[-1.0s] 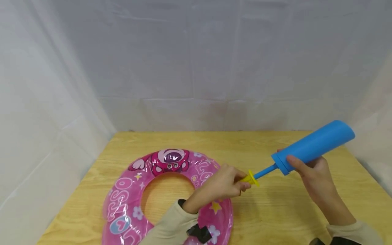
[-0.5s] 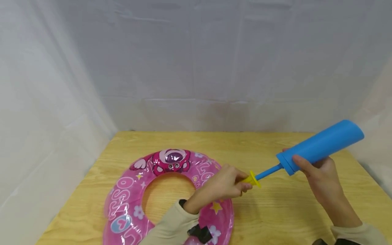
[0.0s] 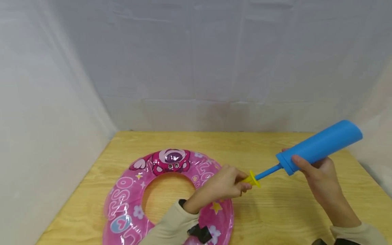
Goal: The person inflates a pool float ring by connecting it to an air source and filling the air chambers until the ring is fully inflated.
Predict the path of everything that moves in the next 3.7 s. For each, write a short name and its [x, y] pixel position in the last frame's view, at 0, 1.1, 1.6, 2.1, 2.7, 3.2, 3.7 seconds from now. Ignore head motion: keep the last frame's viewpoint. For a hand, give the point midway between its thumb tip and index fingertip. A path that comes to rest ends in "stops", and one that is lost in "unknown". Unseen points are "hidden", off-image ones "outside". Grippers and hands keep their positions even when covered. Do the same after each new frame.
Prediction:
blue hand pump with yellow nozzle: [309, 150] [306, 150] [305, 150] [304, 150] [289, 155] [305, 153] [318, 152]
right hand: [289, 149] [286, 149] [285, 149] [283, 149] [272, 154] [287, 151] [302, 148]

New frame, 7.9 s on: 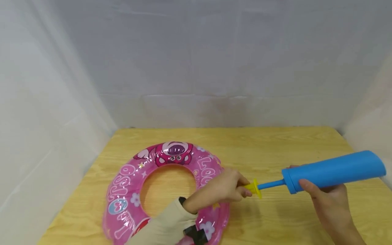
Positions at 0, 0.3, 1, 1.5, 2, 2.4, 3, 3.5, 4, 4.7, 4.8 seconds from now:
blue hand pump with yellow nozzle: [318, 175] [333, 174] [305, 168] [321, 155] [300, 152] [313, 159] [317, 152] [314, 172] [351, 175] [296, 166] [291, 166]
right hand: [298, 168] [330, 164] [278, 165] [316, 147] [274, 156] [293, 157] [291, 154] [285, 172] [339, 168] [266, 171] [261, 171]

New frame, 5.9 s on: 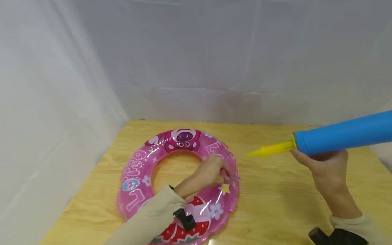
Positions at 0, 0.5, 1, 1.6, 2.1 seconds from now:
blue hand pump with yellow nozzle: [331, 138] [290, 154] [261, 162] stops
right hand: [285, 146] [277, 161] [264, 167] [261, 165] unknown

